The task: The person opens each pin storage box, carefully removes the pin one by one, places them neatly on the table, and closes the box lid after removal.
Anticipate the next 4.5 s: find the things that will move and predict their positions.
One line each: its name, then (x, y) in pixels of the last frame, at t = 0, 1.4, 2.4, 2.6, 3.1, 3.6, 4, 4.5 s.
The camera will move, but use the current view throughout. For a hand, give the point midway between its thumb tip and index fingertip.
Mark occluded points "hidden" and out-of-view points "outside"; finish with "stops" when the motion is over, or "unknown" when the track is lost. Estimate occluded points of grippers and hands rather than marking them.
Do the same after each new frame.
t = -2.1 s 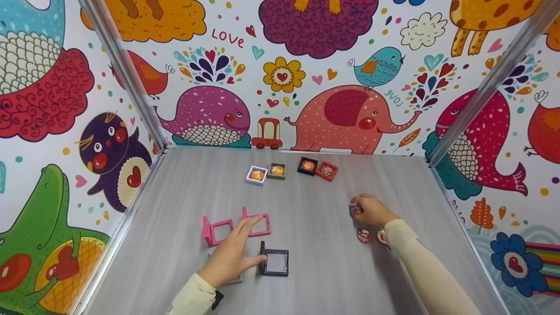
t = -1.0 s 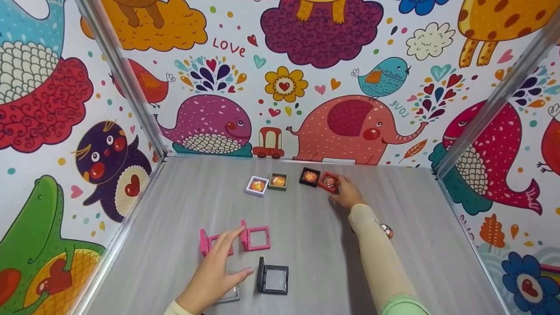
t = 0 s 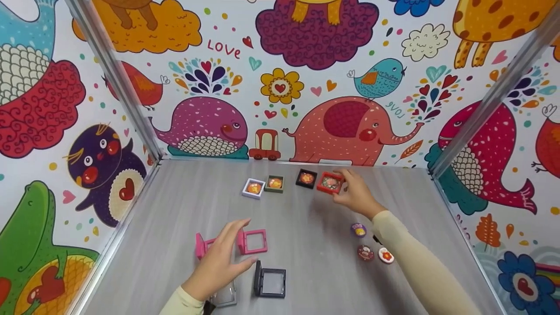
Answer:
red pin box: (330, 183) (304, 221) (310, 219) (312, 218) (303, 220) (298, 226) (295, 236) (292, 239)
dark green patterned pin: (330, 184) (303, 223) (304, 224) (316, 223) (309, 224) (335, 204) (343, 204) (338, 219)
left hand: (255, 243) (315, 227) (316, 216) (307, 208) (303, 211) (295, 225) (290, 234) (287, 236)
right hand: (331, 188) (305, 212) (314, 214) (317, 212) (303, 224) (327, 204) (335, 204) (329, 219)

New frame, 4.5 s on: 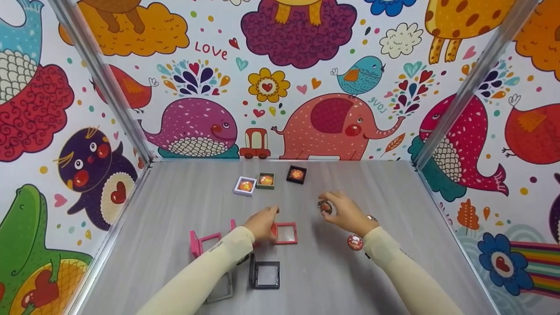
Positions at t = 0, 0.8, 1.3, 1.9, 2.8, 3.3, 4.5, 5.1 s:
red pin box: (284, 232) (280, 220) stops
black pin box: (296, 174) (296, 174) (296, 174) (296, 171) (284, 198) (289, 220) (302, 242) (297, 244)
dark green patterned pin: (326, 207) (325, 212) (328, 218) stops
red pin with yellow flower: (297, 174) (297, 174) (297, 174) (296, 171) (283, 195) (287, 216) (304, 240) (302, 242)
left hand: (279, 229) (272, 218) (269, 235) (258, 241) (276, 220) (299, 230) (308, 246) (299, 242)
right hand: (319, 210) (322, 216) (307, 183) (301, 178) (291, 205) (303, 219) (311, 240) (299, 250)

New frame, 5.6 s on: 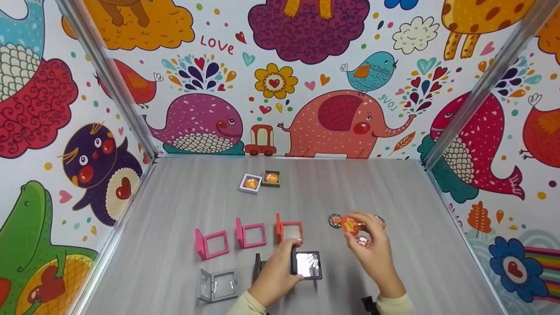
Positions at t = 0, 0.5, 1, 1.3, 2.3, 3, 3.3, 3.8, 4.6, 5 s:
olive green pin box: (271, 179) (271, 179) (271, 179) (271, 179) (272, 177) (278, 166) (289, 188) (285, 229) (297, 234) (302, 212)
red pin with yellow flower: (350, 226) (358, 239) (340, 238) hidden hidden (340, 238) stops
orange pin with yellow figure: (271, 179) (271, 179) (271, 179) (271, 179) (272, 177) (278, 165) (289, 186) (284, 228) (298, 234) (301, 213)
left hand: (302, 265) (299, 273) (297, 273) (266, 277) (236, 277) (242, 270) (257, 254) (287, 229) (306, 237) (309, 219)
right hand: (346, 229) (352, 242) (336, 243) (323, 227) (272, 178) (278, 169) (292, 188) (288, 228) (301, 229) (304, 210)

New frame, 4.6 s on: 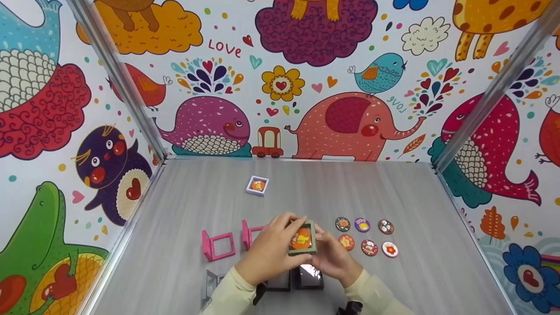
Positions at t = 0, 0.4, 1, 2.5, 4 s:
olive green pin box: (302, 238) (307, 216) (304, 195) (250, 212) (245, 210)
orange pin with yellow figure: (302, 238) (306, 218) (305, 198) (345, 205) (345, 210)
left hand: (311, 241) (315, 222) (299, 188) (241, 207) (243, 202)
right hand: (306, 232) (310, 214) (311, 191) (340, 211) (268, 201)

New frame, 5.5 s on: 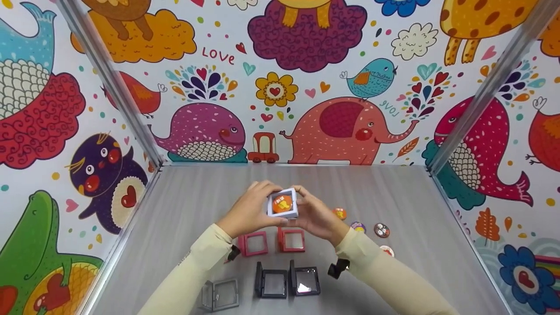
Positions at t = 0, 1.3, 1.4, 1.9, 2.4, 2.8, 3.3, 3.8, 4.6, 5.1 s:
white pin box: (283, 204) (288, 211) (288, 211) (294, 215) (294, 215) (296, 213) (289, 202) (282, 205) (285, 210) (283, 211)
orange pin with yellow figure: (282, 204) (287, 211) (287, 211) (291, 217) (290, 218) (299, 216) (301, 204) (353, 183) (368, 204) (367, 207)
left hand: (286, 211) (295, 217) (295, 217) (305, 222) (305, 217) (292, 204) (286, 194) (277, 201) (277, 205) (209, 270)
right hand: (292, 199) (297, 208) (297, 209) (295, 211) (298, 207) (302, 213) (297, 209) (347, 186) (364, 209) (362, 211)

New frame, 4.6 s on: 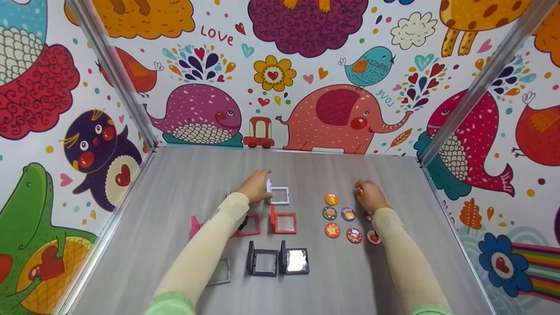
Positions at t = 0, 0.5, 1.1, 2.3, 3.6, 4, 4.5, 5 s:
left hand: (270, 188) (203, 246) (200, 279) (227, 279) (234, 284) (233, 284) (233, 276) (249, 260)
right hand: (355, 196) (353, 197) (334, 210) (321, 220) (276, 260) (288, 261) (298, 267) (298, 268)

